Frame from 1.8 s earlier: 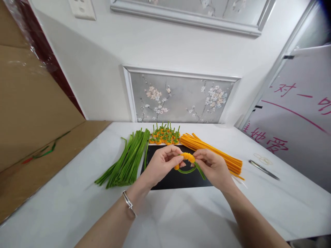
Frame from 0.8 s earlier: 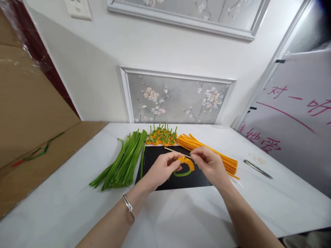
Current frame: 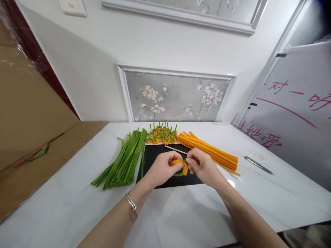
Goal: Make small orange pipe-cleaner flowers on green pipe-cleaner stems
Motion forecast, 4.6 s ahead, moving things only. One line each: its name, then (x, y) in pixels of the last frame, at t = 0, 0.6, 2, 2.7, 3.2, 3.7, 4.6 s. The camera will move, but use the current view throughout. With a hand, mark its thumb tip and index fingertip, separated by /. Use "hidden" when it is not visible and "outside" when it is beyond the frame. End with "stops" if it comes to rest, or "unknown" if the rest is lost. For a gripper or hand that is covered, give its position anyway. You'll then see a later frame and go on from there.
orange pipe-cleaner flower with green stem: (180, 165) (179, 165) (175, 176) (176, 164) (181, 159) stops
left hand: (183, 165)/(183, 165) (183, 161)/(183, 156) (184, 170)/(187, 172) (181, 176)/(187, 153) (182, 164)/(187, 150) (182, 163)/(185, 153) (181, 153)/(181, 150)
right hand: (187, 159)/(189, 162) (185, 161)/(186, 169) (189, 157)/(190, 160) (186, 160)/(180, 158) (192, 158)/(187, 156) (193, 158)/(188, 155) (192, 159)/(187, 157)

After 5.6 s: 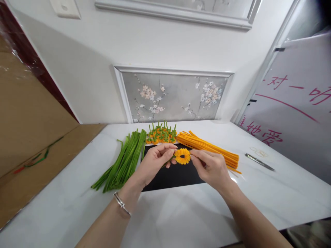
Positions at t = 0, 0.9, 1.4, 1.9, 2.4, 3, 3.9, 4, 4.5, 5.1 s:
orange pipe-cleaner flower with green stem: (182, 156) (182, 159) (182, 162) (186, 157) (180, 154) (176, 153) (173, 160) (174, 158) (174, 156) (170, 155)
left hand: (177, 152)/(178, 150) (168, 157)/(179, 153) (169, 155)/(178, 156) (178, 160)/(182, 150) (170, 144)/(180, 146) (162, 140)/(169, 147) (171, 145)/(172, 152) (168, 143)/(171, 148) (180, 163)/(181, 150) (176, 161)/(175, 152)
right hand: (193, 157)/(188, 155) (195, 161)/(189, 165) (196, 162)/(190, 165) (200, 161)/(193, 164) (196, 158)/(189, 161) (194, 160)/(188, 163) (186, 166)/(181, 165) (189, 162)/(183, 160) (182, 165)/(184, 169) (182, 171)/(187, 177)

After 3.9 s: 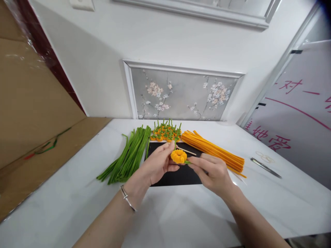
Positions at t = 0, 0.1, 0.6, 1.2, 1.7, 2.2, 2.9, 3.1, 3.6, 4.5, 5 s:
orange pipe-cleaner flower with green stem: (179, 157) (180, 155) (179, 153) (176, 152) (180, 155) (183, 165) (178, 156) (179, 156) (182, 155) (183, 159) (181, 158)
left hand: (178, 142)/(178, 149) (175, 139)/(177, 145) (186, 161)/(187, 148) (182, 158)/(181, 150) (185, 163)/(185, 154) (188, 178)/(187, 164) (183, 161)/(184, 158) (181, 161)/(185, 156) (188, 161)/(188, 153) (187, 166)/(185, 157) (184, 164)/(184, 162)
right hand: (192, 164)/(187, 162) (195, 160)/(189, 158) (187, 162)/(189, 167) (187, 169)/(191, 175) (190, 160)/(188, 153) (192, 161)/(186, 160) (187, 161)/(185, 154) (189, 158)/(186, 155) (192, 156)/(189, 156) (192, 157)/(190, 160) (190, 158)/(188, 162)

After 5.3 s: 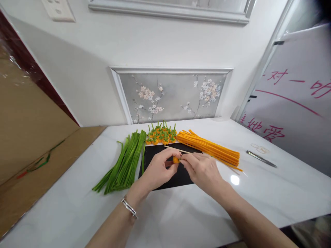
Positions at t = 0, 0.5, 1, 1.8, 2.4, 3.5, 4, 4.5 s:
orange pipe-cleaner flower with green stem: (176, 161) (177, 159) (179, 157) (176, 159) (175, 168) (172, 178) (175, 158) (174, 163)
left hand: (177, 164)/(183, 160) (178, 157)/(178, 160) (179, 153)/(180, 155) (179, 153)/(176, 158) (181, 161)/(180, 170) (180, 175)/(183, 174) (178, 153)/(182, 154) (175, 162)/(176, 157)
right hand: (183, 159)/(182, 161) (187, 157)/(184, 157) (184, 158)/(178, 161) (178, 171)/(169, 173) (181, 162)/(174, 164) (178, 181)/(175, 183) (178, 155)/(176, 157) (179, 159)/(175, 165)

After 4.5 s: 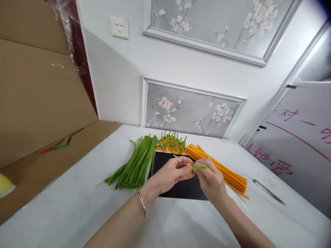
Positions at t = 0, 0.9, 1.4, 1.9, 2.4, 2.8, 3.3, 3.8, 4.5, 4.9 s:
orange pipe-cleaner flower with green stem: (191, 169) (194, 168) (193, 162) (193, 162) (194, 160) (192, 161) (194, 161) (193, 162) (198, 165) (197, 165)
left hand: (194, 168)/(193, 165) (197, 171)/(198, 165) (194, 161)/(194, 157) (194, 167)/(198, 156) (196, 164)/(195, 155) (193, 161)/(195, 156) (195, 164)/(197, 153) (195, 167)/(195, 157) (197, 164)/(199, 164) (196, 164)/(197, 164)
right hand: (197, 167)/(192, 171) (195, 164)/(196, 166) (193, 162)/(192, 163) (197, 163)/(195, 159) (197, 165)/(195, 160) (196, 166)/(195, 157) (195, 168)/(194, 158) (194, 170)/(193, 160) stops

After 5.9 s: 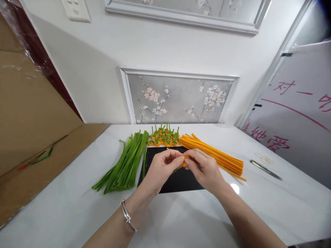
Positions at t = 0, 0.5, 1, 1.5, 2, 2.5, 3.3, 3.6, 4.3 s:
left hand: (186, 157)/(185, 159) (184, 160)/(184, 157) (183, 157)/(182, 157) (185, 161)/(183, 155) (186, 163)/(187, 163) (187, 161)/(186, 163) (189, 160)/(188, 162) (182, 150)/(186, 153) (186, 158)/(187, 154)
right hand: (188, 159)/(183, 159) (188, 157)/(185, 158) (186, 157)/(182, 156) (185, 157)/(181, 157) (187, 159)/(182, 160) (188, 156)/(184, 160) (185, 157)/(186, 159) (191, 151)/(185, 150) (187, 158)/(186, 155)

